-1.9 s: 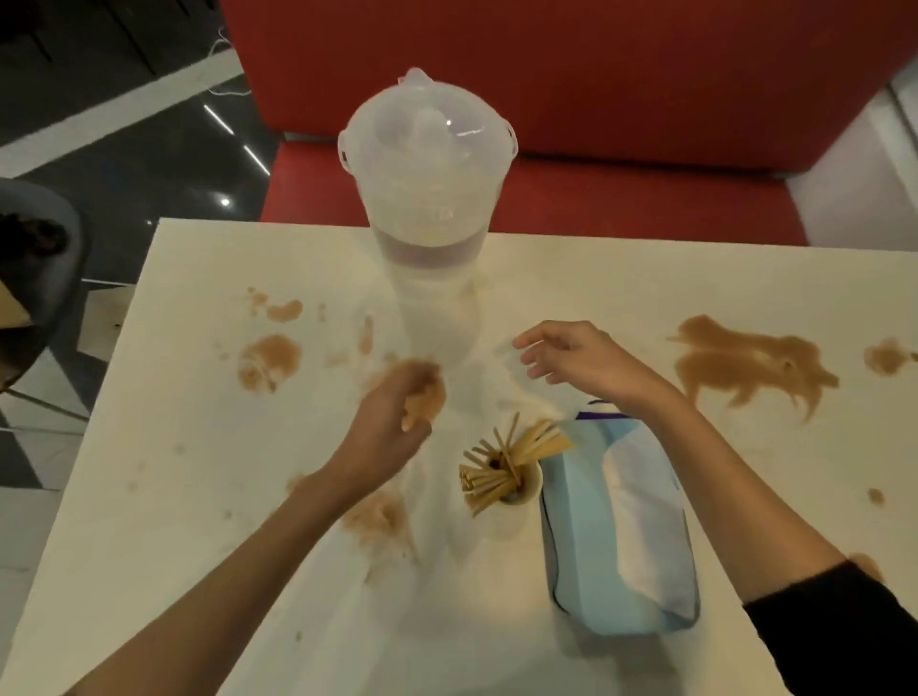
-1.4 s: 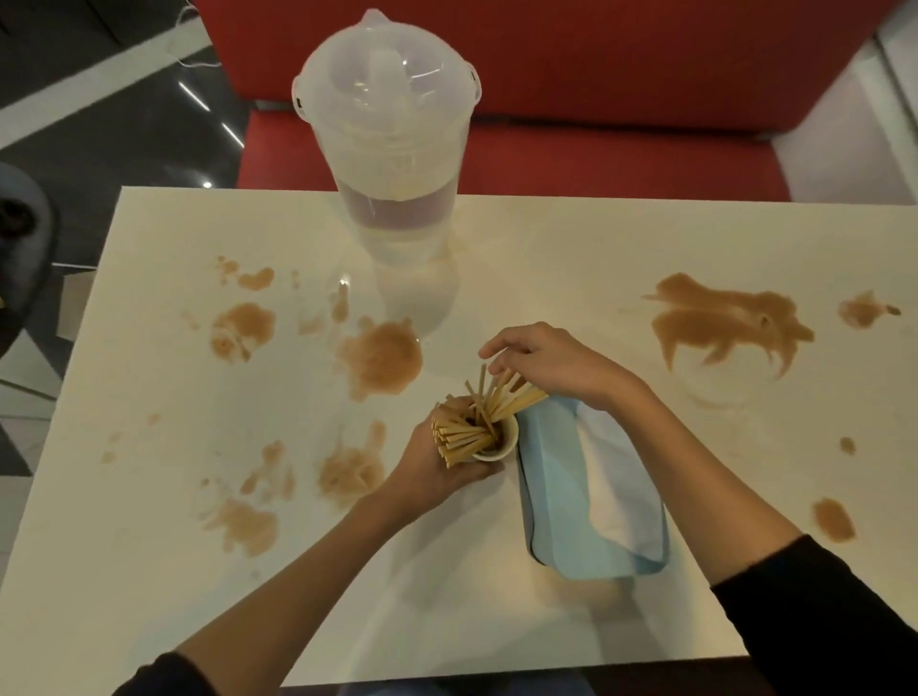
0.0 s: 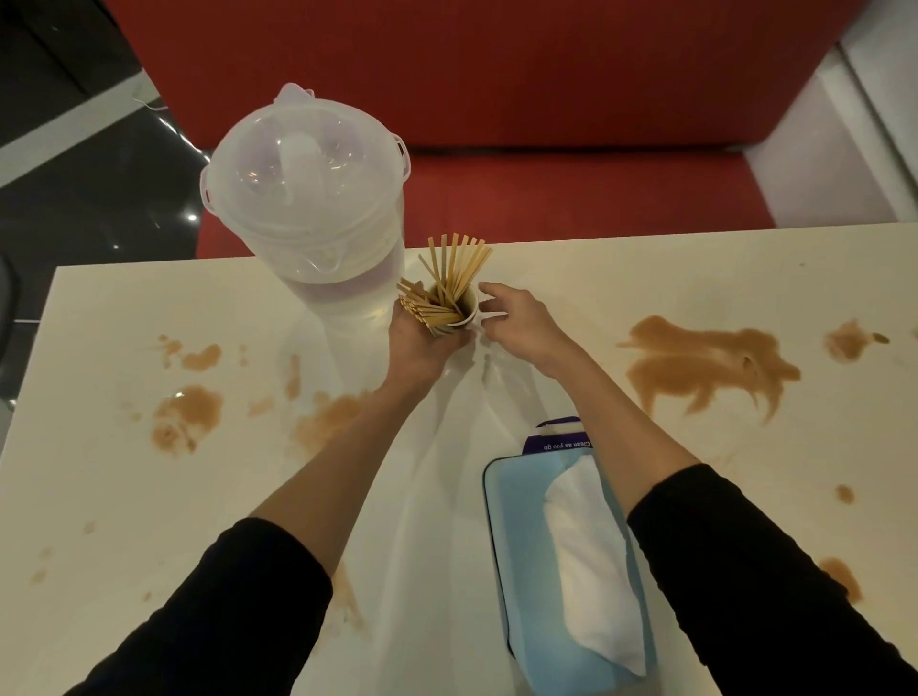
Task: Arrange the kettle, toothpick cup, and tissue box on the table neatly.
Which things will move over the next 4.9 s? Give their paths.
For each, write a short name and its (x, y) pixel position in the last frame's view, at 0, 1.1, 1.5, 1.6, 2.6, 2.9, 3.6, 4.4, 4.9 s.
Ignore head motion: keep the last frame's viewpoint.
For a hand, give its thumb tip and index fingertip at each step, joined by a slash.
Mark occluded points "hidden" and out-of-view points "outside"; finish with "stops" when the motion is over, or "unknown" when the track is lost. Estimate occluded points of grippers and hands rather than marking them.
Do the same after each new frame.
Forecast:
light blue tissue box: (567, 567) (560, 541) (591, 326) (586, 294) (547, 291) stops
left hand: (473, 334)/(444, 303) (536, 501)/(525, 514) (584, 284)/(540, 292) (583, 254)/(536, 262) (626, 201)/(605, 171) (569, 212)/(570, 189) (579, 589)/(587, 504) outside/(409, 620) (271, 614)/(282, 533)
right hand: (490, 329)/(478, 288) (609, 485)/(596, 459) (661, 257)/(623, 274) (653, 221)/(613, 245) (644, 188)/(644, 176) (663, 160)/(627, 152) (634, 596)/(629, 543) (470, 669)/(470, 625) (362, 581)/(359, 538)

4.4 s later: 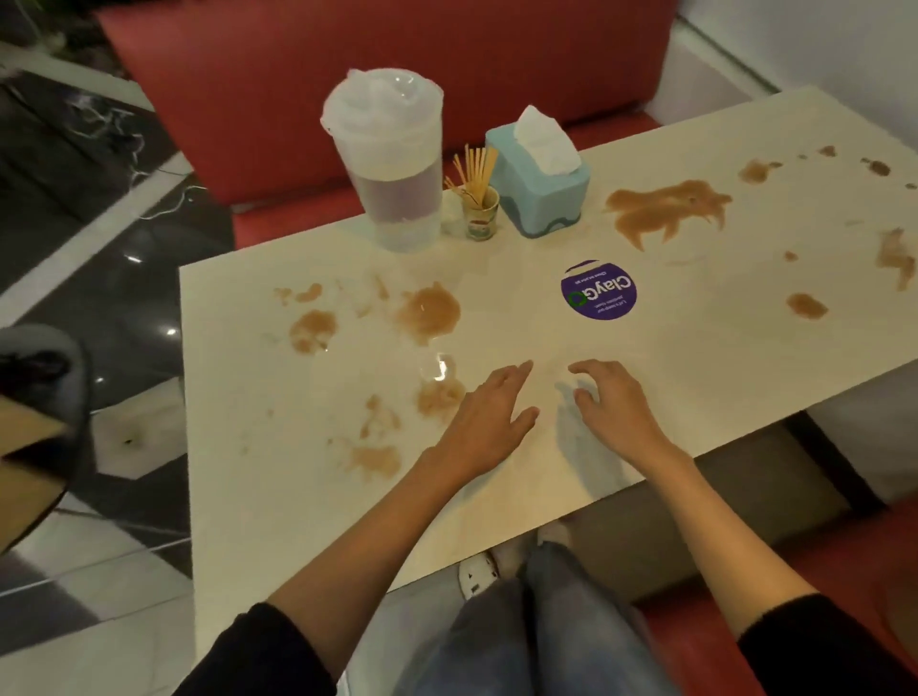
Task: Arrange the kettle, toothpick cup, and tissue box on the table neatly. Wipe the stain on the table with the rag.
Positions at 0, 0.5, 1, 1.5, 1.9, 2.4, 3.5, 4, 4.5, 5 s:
left hand: (535, 406)/(527, 357) (440, 365)/(427, 324) (556, 418)/(579, 383) (636, 634)/(681, 596) (663, 664)/(715, 626) (432, 493)/(476, 449) (48, 455)/(68, 408) outside outside outside
right hand: (577, 389)/(567, 368) (486, 356)/(473, 337) (582, 425)/(582, 399) (664, 671)/(680, 635) (697, 680)/(713, 642) (473, 499)/(488, 468) (71, 440)/(76, 415) outside outside outside

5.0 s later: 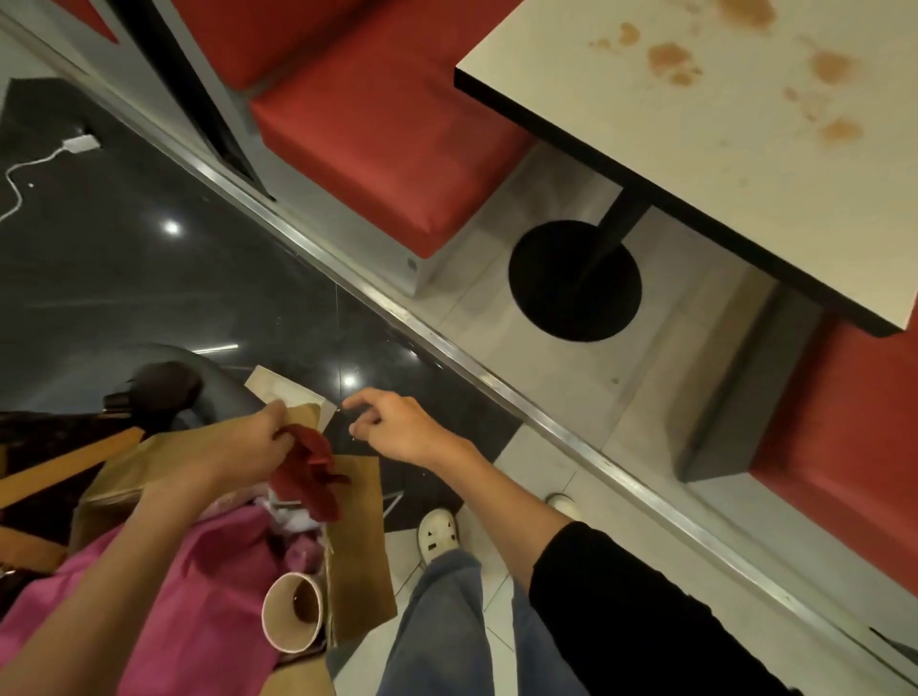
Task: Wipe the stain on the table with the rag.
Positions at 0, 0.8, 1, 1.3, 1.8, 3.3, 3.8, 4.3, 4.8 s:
red cloth rag: (306, 469) (825, 192) outside outside outside (890, 113) (877, 88) outside outside
left hand: (287, 431)/(283, 431) (705, 210)/(668, 194) (826, 203)/(810, 188) (914, 112)/outside (762, 136)/(762, 129) (558, 52)/(530, 24) (555, 51)/(527, 25) (612, 99)/(577, 74) (619, 95)/(580, 73)
right hand: (358, 428)/(344, 406) (714, 146)/(672, 149) outside outside (861, 188)/(861, 146) (818, 157)/(824, 141) (814, 115)/(809, 117) (888, 135)/(899, 121) (837, 202)/(811, 170)

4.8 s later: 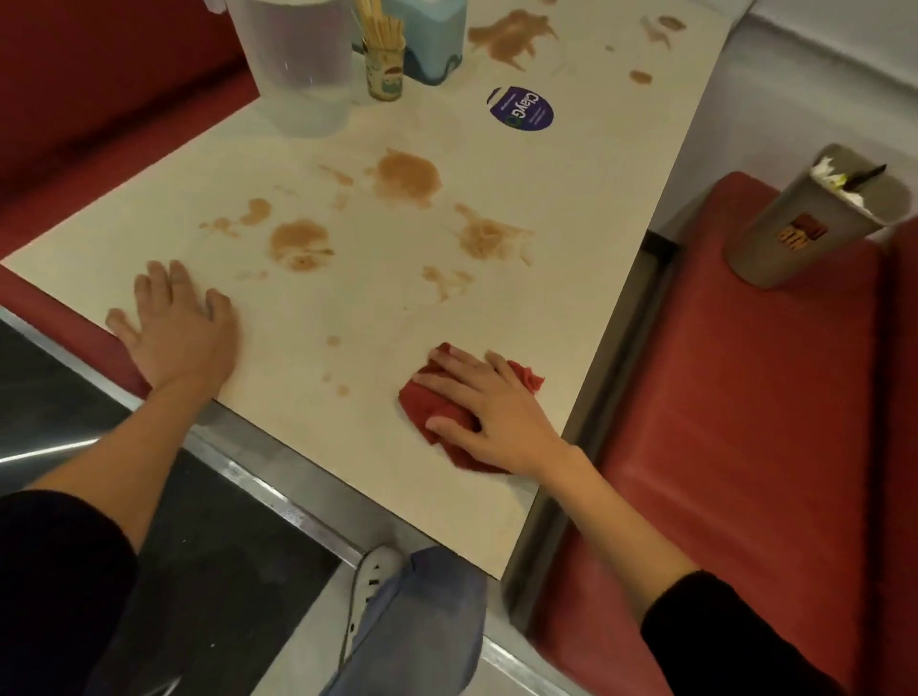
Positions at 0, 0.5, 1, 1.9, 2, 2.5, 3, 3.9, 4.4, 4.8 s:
red cloth rag: (462, 406) (449, 335) (539, 271) (514, 200) (489, 208) (524, 206) (478, 249) (532, 251) (440, 246) (496, 289)
left hand: (208, 292)/(169, 265) (207, 295)/(170, 269) (205, 294)/(167, 270) (308, 262)/(281, 249) (340, 249)/(310, 239) (392, 250)/(362, 238) (488, 222)/(454, 213) (568, 236)/(547, 214) (463, 222)/(429, 209) (534, 297)/(524, 266)
right hand: (431, 418)/(418, 373) (406, 337)/(413, 303) (506, 266)/(513, 243) (486, 197)/(482, 181) (460, 206)/(455, 186) (500, 205)/(488, 188) (521, 163)/(501, 155) (567, 192)/(560, 168) stops

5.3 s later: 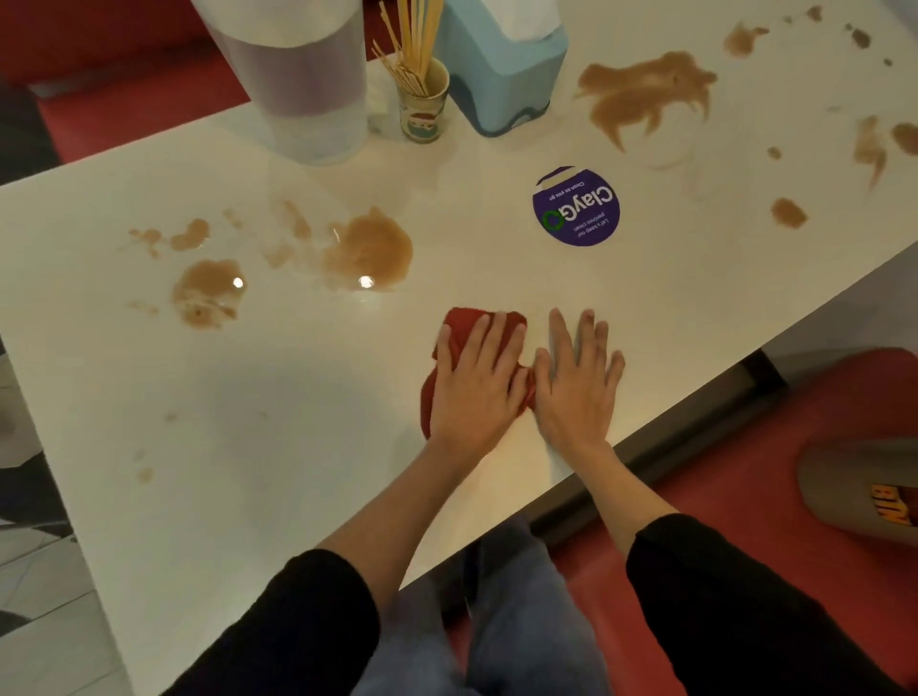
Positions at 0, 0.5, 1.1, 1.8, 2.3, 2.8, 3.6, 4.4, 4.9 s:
red cloth rag: (475, 370) (441, 320) (604, 353) (711, 228) outside outside outside outside outside
left hand: (519, 369)/(510, 330) (477, 308)/(456, 275) (568, 302)/(538, 275) (681, 181)/(696, 239) outside/(915, 126) outside (813, 94)/(793, 64) stops
right hand: (548, 350)/(564, 313) (592, 339)/(593, 299) (639, 301)/(640, 278) (755, 173)/(788, 168) outside outside outside outside outside

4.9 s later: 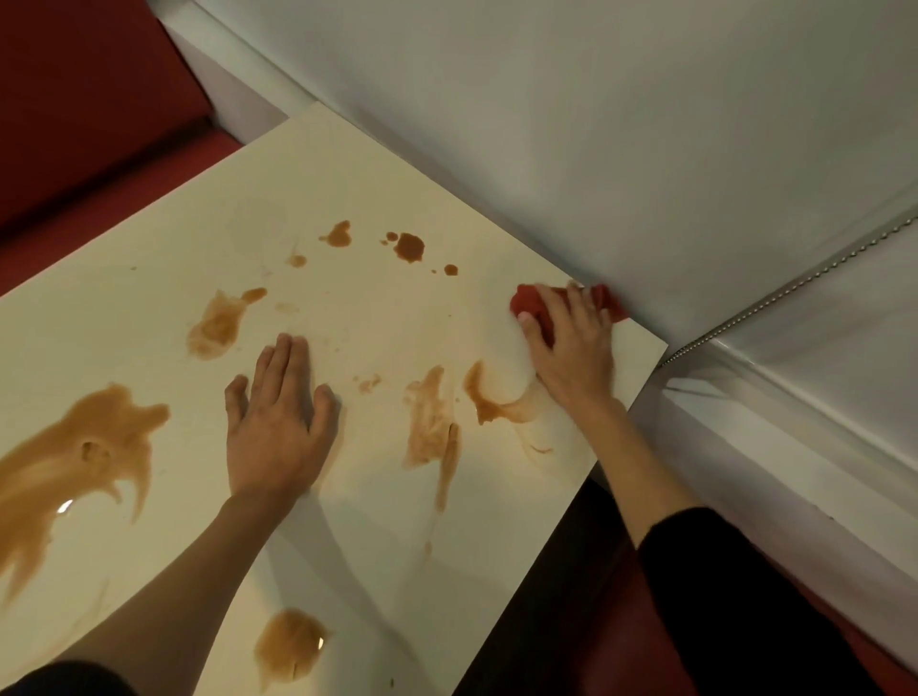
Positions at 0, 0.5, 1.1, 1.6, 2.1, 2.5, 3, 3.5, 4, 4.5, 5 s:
red cloth rag: (562, 319) (589, 354) (598, 372) (584, 421) (546, 474) (570, 398) (572, 345) (530, 378) (447, 306) (444, 270) (494, 269)
right hand: (526, 316)/(537, 292) (552, 334)/(570, 301) (570, 364)/(590, 332) (575, 450)/(563, 397) (521, 503)/(517, 453) (534, 393)/(547, 362) (541, 327)/(552, 305) (503, 375)/(501, 334) (424, 309)/(421, 278) (413, 278)/(416, 248) (463, 271)/(477, 247)

